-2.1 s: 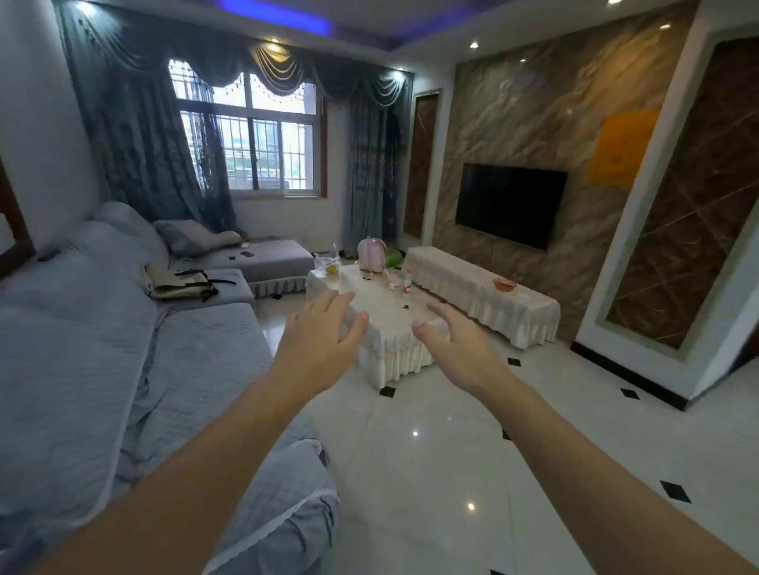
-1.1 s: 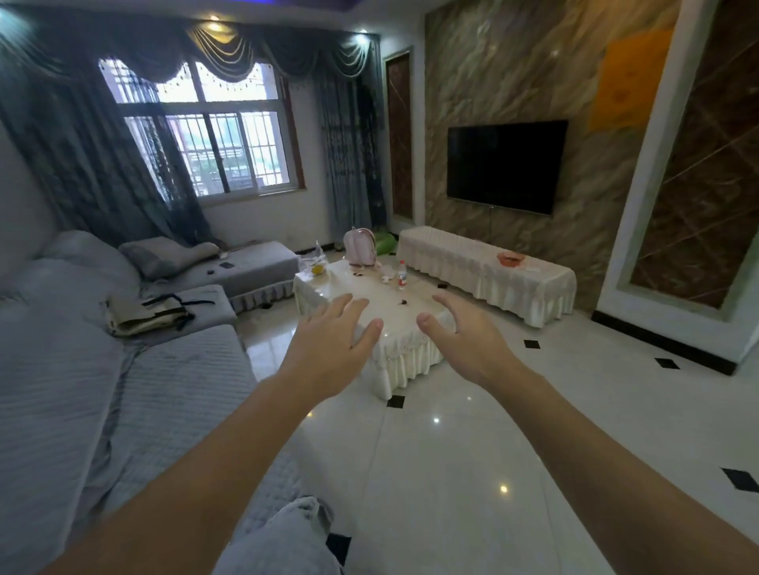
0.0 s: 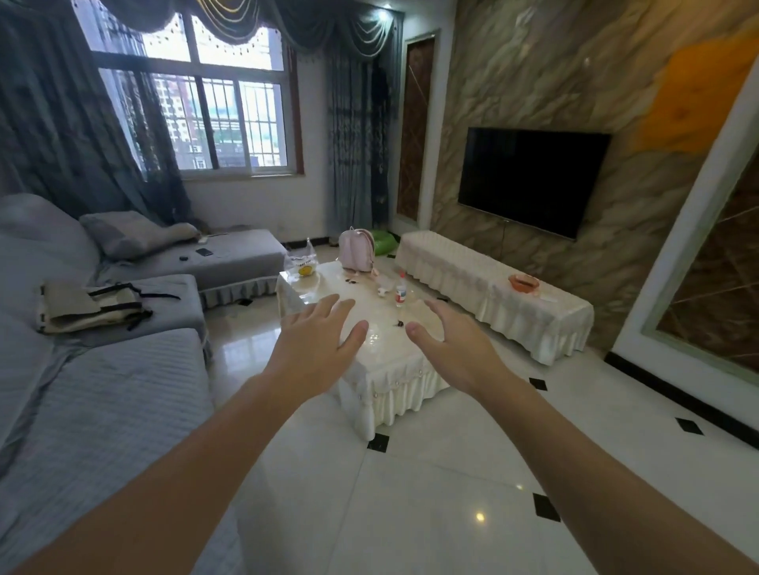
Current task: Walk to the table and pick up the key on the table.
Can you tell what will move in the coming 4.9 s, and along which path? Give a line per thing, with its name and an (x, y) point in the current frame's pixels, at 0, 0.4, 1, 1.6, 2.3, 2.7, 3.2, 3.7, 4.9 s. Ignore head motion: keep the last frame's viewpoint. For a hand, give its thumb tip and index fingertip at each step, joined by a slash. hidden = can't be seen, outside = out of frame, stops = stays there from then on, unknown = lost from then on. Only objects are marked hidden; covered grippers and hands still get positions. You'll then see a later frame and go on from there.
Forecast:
left hand: (364, 321)/(353, 298) (323, 291)/(314, 278) (330, 261)/(321, 253) (304, 242)/(296, 238) (306, 227)/(303, 223) (311, 220)/(305, 217) (319, 213)/(316, 212) (324, 206)/(327, 204) (334, 211)/(336, 210)
right hand: (409, 320)/(426, 295) (369, 287)/(384, 271) (358, 258)/(368, 246) (322, 243)/(331, 233) (321, 230)/(331, 222) (322, 223)/(330, 218) (330, 214)/(337, 209) (333, 209)/(344, 207) (345, 214)/(354, 214)

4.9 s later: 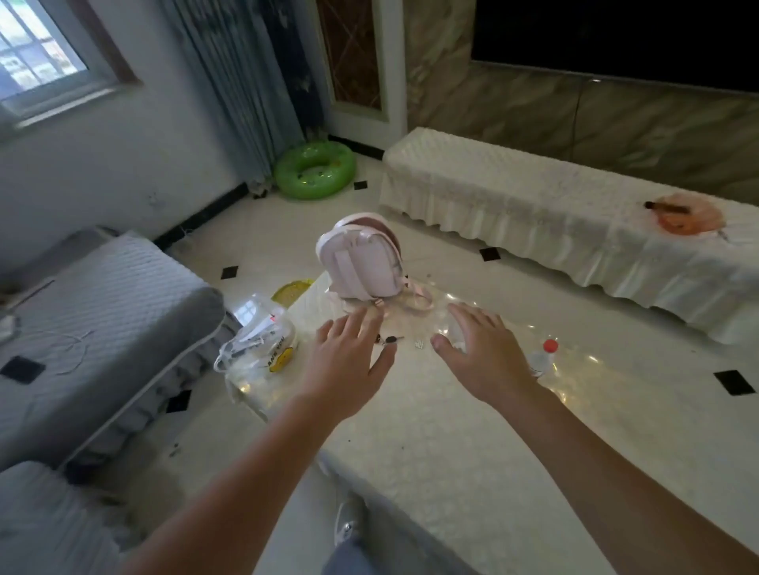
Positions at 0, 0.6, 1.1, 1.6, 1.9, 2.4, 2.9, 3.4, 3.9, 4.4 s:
bunch of two black-headed keys: (387, 340) (387, 340) (387, 340) (387, 340) (387, 340) (388, 340) (381, 367) (449, 407) (485, 439) hidden
left hand: (392, 344)/(378, 313) (344, 293)/(347, 279) (364, 335)/(366, 324) (376, 359)/(378, 346) (380, 354)/(386, 336) (378, 355)/(385, 344) (384, 380)/(391, 376) (444, 398)/(451, 396) (467, 440)/(484, 429) (476, 443)/(482, 437)
right hand: (437, 333)/(450, 300) (380, 300)/(403, 286) (389, 334)/(408, 325) (397, 366)/(411, 361) (399, 362)/(413, 356) (406, 367)/(421, 361) (414, 387)/(429, 381) (468, 412)/(487, 406) (503, 448)/(522, 444) (511, 450)/(530, 446)

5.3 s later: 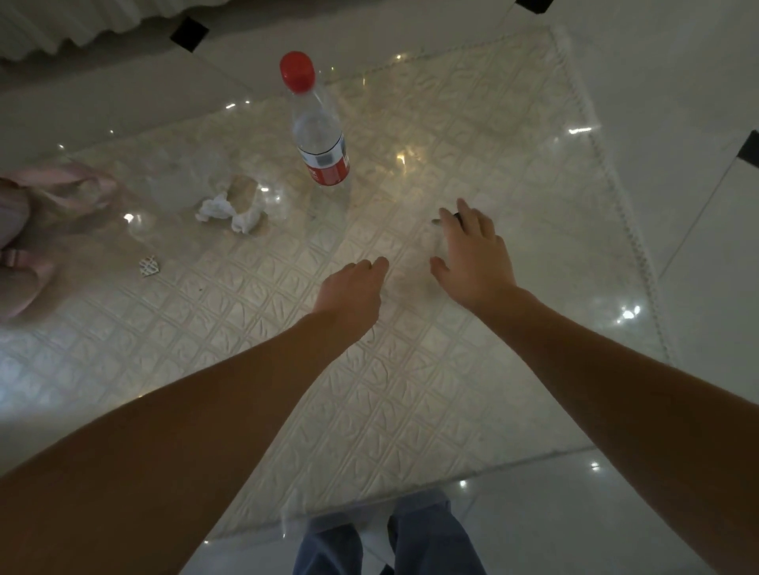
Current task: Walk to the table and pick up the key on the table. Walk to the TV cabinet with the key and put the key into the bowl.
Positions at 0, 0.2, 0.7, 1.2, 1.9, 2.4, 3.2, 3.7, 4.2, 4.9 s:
black-headed keys with brass and silver blades: (455, 219) (455, 219) (450, 274) (411, 335) outside hidden hidden hidden hidden hidden
left hand: (370, 286)/(380, 266) (369, 289)/(378, 270) (375, 312)/(372, 295) (347, 351)/(344, 344) outside unknown
right hand: (436, 257)/(446, 209) (445, 257)/(447, 212) (466, 282)/(462, 268) (416, 346)/(417, 336) unknown

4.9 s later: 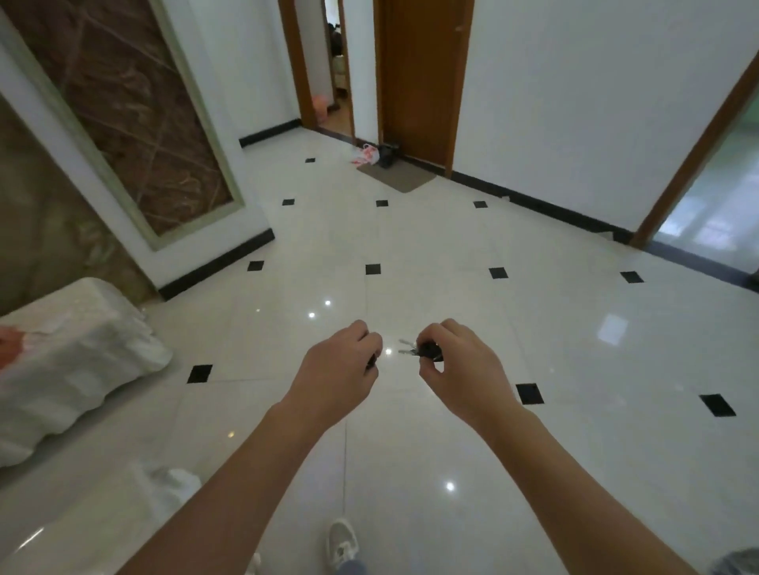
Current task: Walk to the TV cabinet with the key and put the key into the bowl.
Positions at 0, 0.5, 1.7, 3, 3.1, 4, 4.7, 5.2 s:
bunch of two black-headed keys: (371, 362) (270, 276) (98, 254) outside outside outside outside outside
black-headed keys with brass and silver blades: (426, 350) (304, 262) (127, 226) outside outside outside outside outside
left hand: (367, 363)/(370, 359) (270, 278)/(270, 275) (99, 262)/(96, 251) outside outside outside outside outside
right hand: (423, 358)/(420, 347) (302, 265)/(301, 258) (127, 230)/(121, 227) outside outside outside outside outside

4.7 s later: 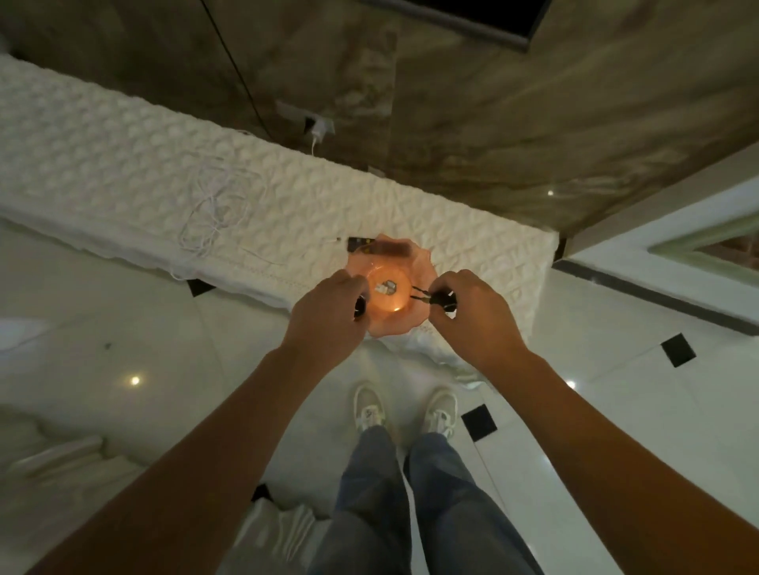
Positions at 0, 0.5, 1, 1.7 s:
bunch of two black-headed keys: (359, 307) (369, 313) (381, 320) hidden
black-headed keys with brass and silver blades: (439, 298) (409, 307) stops
left hand: (360, 310)/(364, 301) (369, 317)/(369, 308) (382, 321)/(381, 311) (379, 321)/(378, 314)
right hand: (433, 306)/(431, 296) (405, 312)/(404, 303) (409, 314)/(406, 304) (413, 316)/(413, 308)

